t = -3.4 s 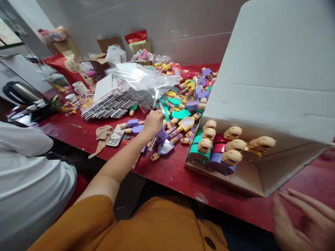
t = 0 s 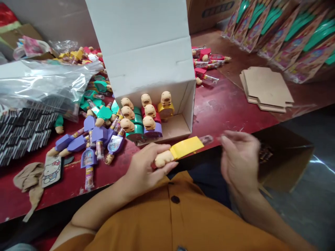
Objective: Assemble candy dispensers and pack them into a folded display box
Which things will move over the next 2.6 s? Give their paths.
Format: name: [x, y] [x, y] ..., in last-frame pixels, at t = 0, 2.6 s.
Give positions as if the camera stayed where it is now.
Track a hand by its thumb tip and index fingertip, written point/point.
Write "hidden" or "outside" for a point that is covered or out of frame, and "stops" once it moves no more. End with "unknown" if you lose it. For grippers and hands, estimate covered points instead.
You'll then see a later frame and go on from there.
yellow candy dispenser: [184, 149] [161, 108]
left hand: [177, 163]/[174, 149] [159, 156]/[158, 153]
right hand: [219, 142]/[231, 133] [203, 174]/[194, 131]

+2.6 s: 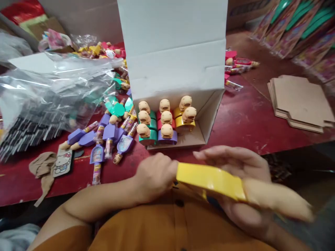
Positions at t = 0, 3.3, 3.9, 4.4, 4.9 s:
yellow candy dispenser: [220, 183] [163, 144] stops
red candy dispenser: hidden [210, 115] [179, 128] [177, 126] [178, 122]
left hand: [174, 168]/[172, 164] [183, 122]/[178, 118] [174, 138]/[168, 111] [175, 142]/[170, 103] [170, 137]/[170, 100]
right hand: [241, 213]/[225, 152] [224, 83]/[223, 92] [183, 120]/[183, 126] [178, 112]/[183, 122] [172, 123]/[170, 119]

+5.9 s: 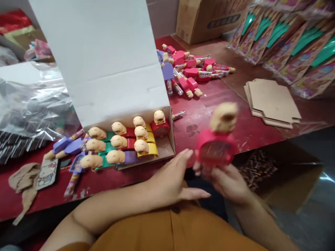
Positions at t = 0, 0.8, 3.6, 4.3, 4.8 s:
printed display box with lid: [121, 94] [121, 94] [121, 94] [134, 109] [150, 190]
red candy dispenser: [216, 146] [167, 146] [157, 140] [157, 140] hidden
red candy dispenser: [184, 85] [184, 85] [169, 151] [165, 152] hidden
right hand: [210, 163]/[202, 162] [171, 131]/[177, 134] [173, 150]/[174, 144] [200, 163]/[198, 146] outside/[176, 206]

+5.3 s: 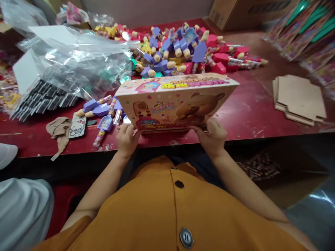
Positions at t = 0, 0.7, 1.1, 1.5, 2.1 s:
printed display box with lid: [175, 103] [175, 96] [177, 95] [181, 94] [199, 84]
left hand: [143, 128]/[137, 130] [141, 124]/[140, 122] [141, 125]/[142, 123] [141, 125]/[139, 128] [140, 126]/[140, 126]
right hand: [190, 124]/[201, 130] [192, 118]/[198, 123] [190, 119]/[194, 121] [190, 121]/[196, 125] [127, 98]/[104, 88]

